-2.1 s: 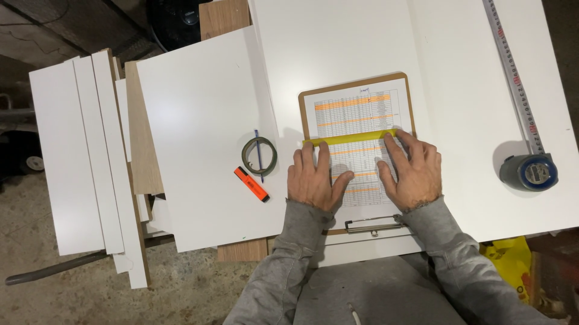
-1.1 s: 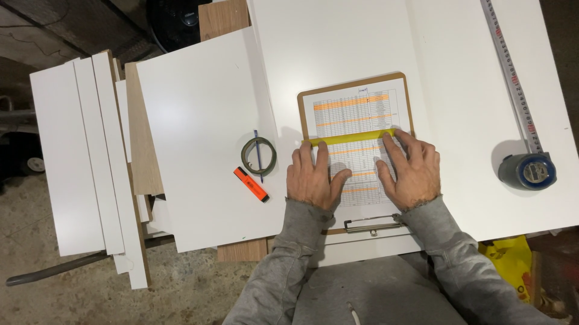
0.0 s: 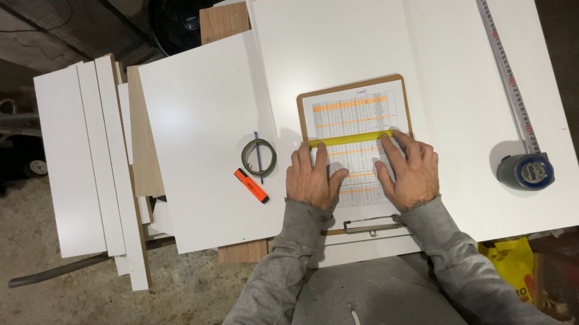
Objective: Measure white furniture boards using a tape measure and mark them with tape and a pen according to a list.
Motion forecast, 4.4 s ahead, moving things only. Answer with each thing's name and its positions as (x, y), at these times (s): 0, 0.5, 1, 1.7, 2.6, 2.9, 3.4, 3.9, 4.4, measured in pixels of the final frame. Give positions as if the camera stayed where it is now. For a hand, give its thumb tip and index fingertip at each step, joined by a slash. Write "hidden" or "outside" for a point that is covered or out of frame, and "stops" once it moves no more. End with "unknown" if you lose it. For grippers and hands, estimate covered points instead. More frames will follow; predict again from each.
yellow ruler: (348, 139) (349, 139) (348, 137) (346, 108) (346, 104) (347, 105) (344, 101) stops
blue and grey tape measure: (527, 172) (527, 172) (527, 172) (527, 172) (527, 172) (527, 172) (515, 169) (448, 133) (448, 167)
left hand: (347, 175)/(320, 146) (347, 175)/(320, 146) (347, 175)/(319, 146) (348, 151)/(314, 118) (345, 150)/(315, 112) (344, 152)/(315, 113) (360, 182)/(344, 141) stops
right hand: (380, 166)/(386, 138) (380, 165)/(386, 138) (380, 165)/(386, 138) (371, 134)/(383, 105) (375, 130)/(383, 103) (413, 130)/(438, 103) (486, 171)/(534, 157) (433, 124)/(437, 120) (436, 162)/(441, 153)

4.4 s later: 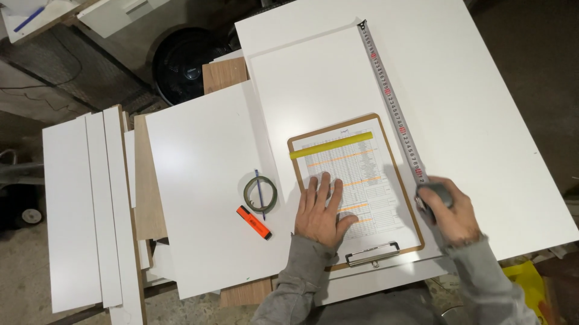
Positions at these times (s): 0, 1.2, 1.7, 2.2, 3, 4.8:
blue and grey tape measure: (435, 199) (464, 302) (477, 298) (481, 298) (481, 300) (447, 170)
green tape roll: (261, 194) (261, 194) (261, 194) (261, 194) (261, 194) (247, 207)
left hand: (357, 220)/(336, 182) (358, 217)/(337, 179) (359, 215)/(341, 178) (359, 215)/(340, 178) (356, 216)/(337, 179) (237, 225)/(226, 219)
right hand: (424, 194)/(428, 185) (442, 300)/(460, 279) (450, 300)/(468, 274) stops

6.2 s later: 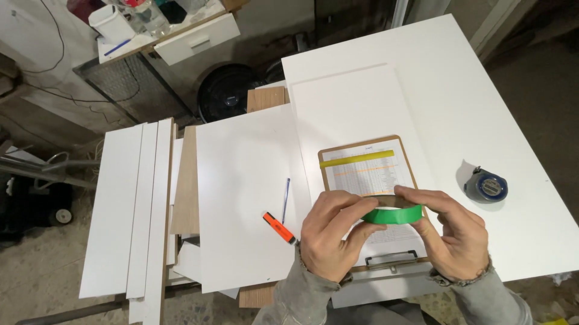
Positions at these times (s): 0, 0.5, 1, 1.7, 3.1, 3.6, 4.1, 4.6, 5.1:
green tape roll: (392, 209) (398, 218) (392, 208) (386, 213) (384, 223) stops
left hand: (383, 227)/(373, 202) (384, 228)/(373, 205) (402, 240)/(387, 223) (398, 243)/(374, 228) (391, 253)/(387, 232) (389, 248)/(382, 226) (389, 242)/(379, 227) (387, 241)/(375, 233) (386, 238)/(372, 231)
right hand: (409, 220)/(410, 195) (412, 230)/(413, 204) (401, 239)/(408, 219) (398, 238)/(402, 221) (391, 250)/(382, 245) (391, 249)/(381, 245) (390, 246)/(382, 240) stops

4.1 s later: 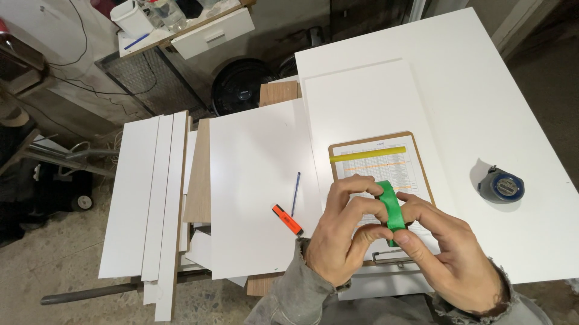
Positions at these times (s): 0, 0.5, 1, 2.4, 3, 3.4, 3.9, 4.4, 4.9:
green tape roll: (390, 211) (389, 210) (388, 209) (392, 187) (390, 190) (380, 191) (366, 200) (364, 205) (363, 205)
small green tape scrap: hidden hidden hidden (358, 208) (303, 201) (271, 197) (236, 193) stops
left hand: (393, 231)/(383, 216) (391, 229)/(379, 221) (390, 227)/(376, 220) (348, 210)/(343, 207) (300, 204)/(290, 211) (230, 216)/(226, 207) (320, 219)/(323, 203) (361, 230)/(355, 215) (354, 223)/(343, 211)
right hand: (394, 235)/(386, 230) (395, 234)/(388, 228) (392, 232)/(386, 227) (384, 215)/(386, 199) (388, 219)/(388, 206) (382, 220)/(380, 207) (364, 232)/(361, 216) stops

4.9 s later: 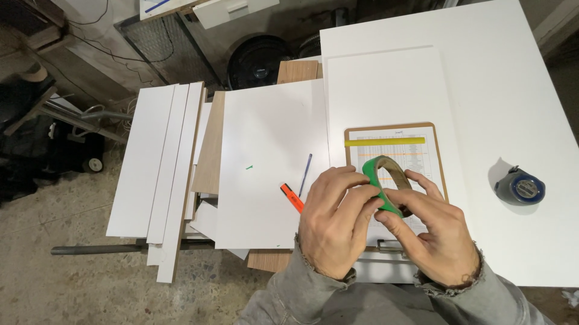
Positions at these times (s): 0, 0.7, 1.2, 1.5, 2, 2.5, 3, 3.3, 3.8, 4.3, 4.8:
green tape roll: (386, 186) (390, 193) (389, 191) (402, 187) (416, 211) (478, 193) (479, 184) stops
strip of green tape: hidden hidden hidden (357, 174) (379, 207) (343, 194) (377, 195) (382, 187) (386, 144) (369, 74) (365, 72)
left hand: (378, 201)/(369, 188) (366, 194)/(360, 186) (371, 191)/(365, 184) (338, 170)/(332, 167) (350, 194)/(343, 198) (320, 213)/(312, 216) (351, 192)/(346, 192) (357, 175)/(353, 178) (363, 134)/(358, 139) (353, 72)/(349, 77) (351, 71)/(346, 76)
right hand: (383, 216)/(381, 200) (383, 222)/(387, 212) (386, 222)/(387, 210) (402, 205)/(402, 205) (411, 207)/(421, 216) (468, 185)/(471, 188) (414, 207)/(398, 205) (407, 198)/(405, 201) (413, 150)/(412, 152) (384, 70)/(391, 78) (378, 68)/(388, 75)

